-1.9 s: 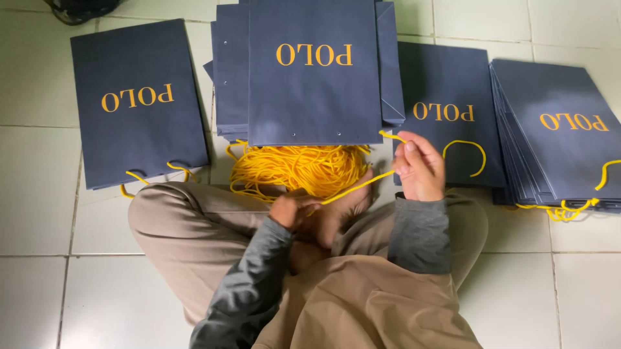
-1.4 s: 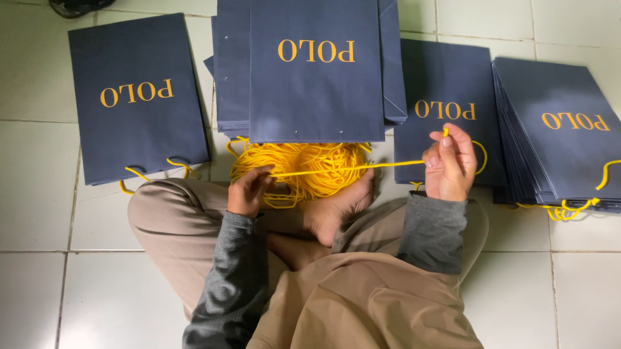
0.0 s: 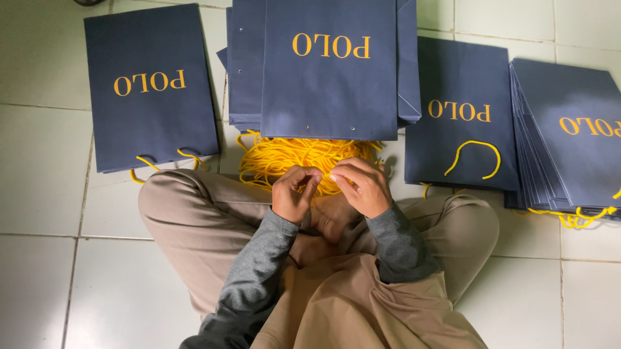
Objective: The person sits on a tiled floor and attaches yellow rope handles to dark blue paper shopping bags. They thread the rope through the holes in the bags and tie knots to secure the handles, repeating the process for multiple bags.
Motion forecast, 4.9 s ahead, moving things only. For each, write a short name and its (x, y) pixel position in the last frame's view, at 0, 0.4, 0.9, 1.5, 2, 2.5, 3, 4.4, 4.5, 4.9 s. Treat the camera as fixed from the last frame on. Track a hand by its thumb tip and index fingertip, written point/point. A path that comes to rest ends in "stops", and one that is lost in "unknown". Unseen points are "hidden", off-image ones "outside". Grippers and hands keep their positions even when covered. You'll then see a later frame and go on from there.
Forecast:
dark blue POLO paper bag: (331, 49) (331, 49) (331, 49) (324, 58) (317, 72) (314, 73) (311, 75) (317, 73) (316, 73) (320, 64)
yellow rope handle: (325, 177) (326, 174) (356, 171) (346, 154) (312, 165) (313, 165) (306, 141) (314, 133) (315, 133) (307, 140)
left hand: (321, 175)/(321, 174) (317, 172)/(318, 170) (308, 150)/(305, 143) (308, 142)/(312, 147) (310, 154)/(305, 148) (312, 152)/(305, 144) (309, 153)/(303, 144) (300, 143)/(302, 142) (299, 147)/(299, 144) (297, 205)/(294, 204)
right hand: (334, 173)/(330, 175) (343, 168)/(333, 168) (360, 167)/(352, 158) (345, 149)/(339, 145) (305, 145)/(298, 143) (302, 143)/(306, 146) (304, 141)/(300, 140) (316, 159)/(306, 119) (318, 155)/(308, 117) (322, 142)/(312, 112)

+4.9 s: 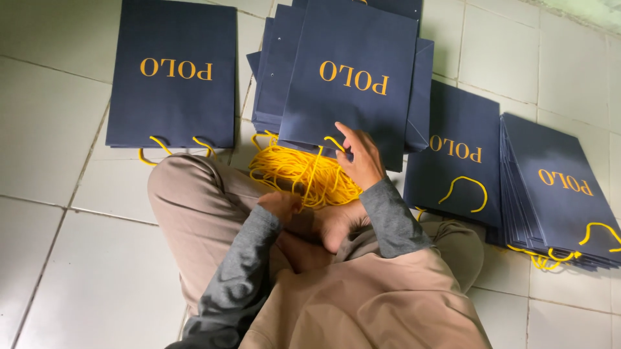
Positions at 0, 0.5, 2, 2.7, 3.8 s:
yellow rope handle: (322, 148) (342, 154) (321, 164) (323, 170) (325, 165)
left hand: (298, 210)/(295, 208) (340, 170)/(343, 165) (332, 160)/(337, 160) (348, 165)/(342, 159) (349, 163)/(343, 159)
right hand: (339, 152)/(338, 121) (370, 176)/(364, 163) (352, 159)/(345, 144) (354, 161)/(345, 146) (348, 162)/(345, 157)

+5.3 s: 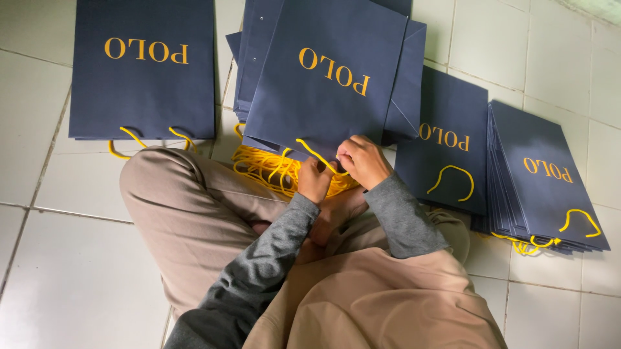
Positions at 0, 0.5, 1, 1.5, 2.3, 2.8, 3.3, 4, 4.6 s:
dark blue POLO paper bag: (333, 74) (330, 75) (330, 74) (330, 72) (320, 72) (319, 72) (377, 73) (380, 70) (374, 64)
yellow rope handle: (317, 156) (317, 156) (318, 154) (315, 149) (308, 153) (310, 152) (327, 132) (355, 135) (362, 132)
left hand: (332, 163)/(326, 170) (337, 165)/(333, 166) (339, 160)/(338, 159) (331, 164)/(330, 162) (326, 194)/(334, 188) (308, 159)/(312, 166) (321, 137)/(325, 146) (346, 123)/(346, 125) (352, 151)/(365, 134)
right hand: (341, 156)/(343, 155) (338, 157)/(336, 160) (343, 152)/(337, 147) (344, 160)/(344, 125) (349, 174)/(341, 145) (341, 188)/(339, 180) (350, 179)/(345, 173) (368, 169)/(364, 164) (376, 166)/(370, 162)

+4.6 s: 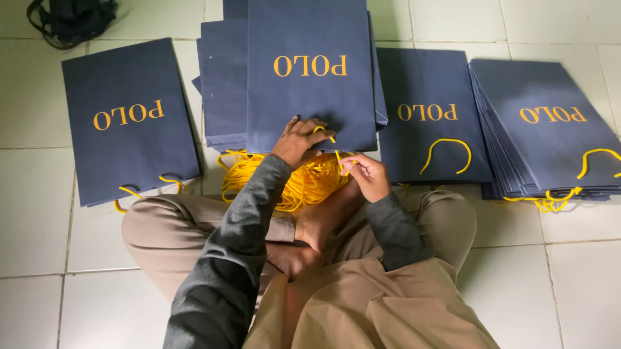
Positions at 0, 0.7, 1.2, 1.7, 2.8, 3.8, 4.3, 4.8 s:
yellow rope handle: (326, 134) (309, 137) (304, 138) stops
left hand: (324, 154)/(331, 134) (327, 178)/(334, 182) (312, 172)/(309, 170) (310, 171)/(310, 165) (307, 165)/(306, 163) (314, 172)/(305, 158) (317, 173)/(309, 165) (313, 177)/(313, 174)
right hand: (347, 163)/(341, 160) (324, 194)/(327, 188) (312, 166)/(306, 160) (313, 163)/(313, 159) (314, 168)/(315, 155) (319, 169)/(315, 159) (320, 167)/(313, 166) (324, 157)/(324, 160)

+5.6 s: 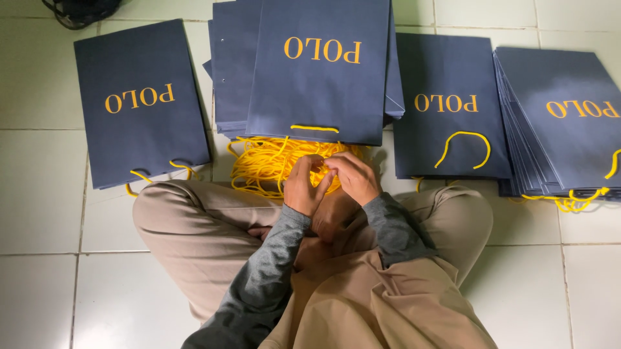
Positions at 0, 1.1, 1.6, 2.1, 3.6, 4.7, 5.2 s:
yellow rope handle: (315, 128) (317, 129) (314, 129) (309, 130) (306, 137) (313, 135) (315, 135)
left hand: (332, 171)/(321, 160) (288, 162)/(285, 159) (299, 158)/(300, 159) (284, 153)/(283, 151) (283, 152)/(279, 147) (278, 152)/(276, 151) (276, 154)/(275, 152)
right hand: (335, 161)/(323, 164) (335, 168)/(321, 161) (295, 174)/(291, 170) (289, 152)/(278, 150) (284, 146)/(283, 146) (286, 151)/(282, 147) (285, 151)/(283, 146)

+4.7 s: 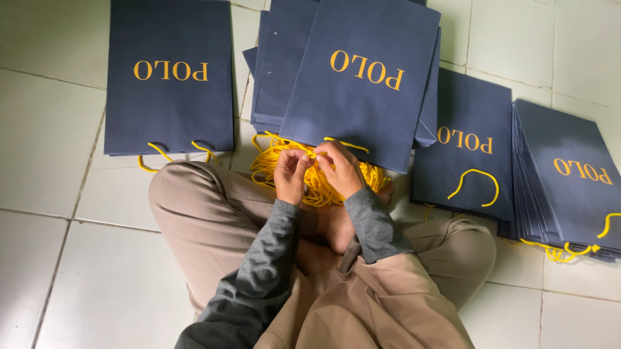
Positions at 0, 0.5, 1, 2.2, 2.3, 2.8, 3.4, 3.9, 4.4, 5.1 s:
yellow rope handle: (345, 144) (349, 145) (351, 145) (354, 141) (353, 141) (353, 140) (353, 140) (353, 140) (355, 146) (352, 133)
left hand: (306, 154)/(304, 153) (304, 155)/(303, 154) (305, 156)/(304, 155) (314, 168)/(311, 162) (317, 170)/(313, 161) (317, 166)/(310, 164) (309, 164)/(310, 165) (315, 162)/(308, 155) (313, 169)/(312, 169) (311, 160)/(307, 137)
right hand: (317, 155)/(315, 150) (317, 155)/(317, 150) (326, 154)/(314, 153) (322, 159)/(315, 155) (323, 160)/(316, 157) (326, 161)/(320, 159) (323, 160)/(319, 162) (325, 160)/(323, 164) (327, 162)/(321, 155) (375, 135)/(373, 128)

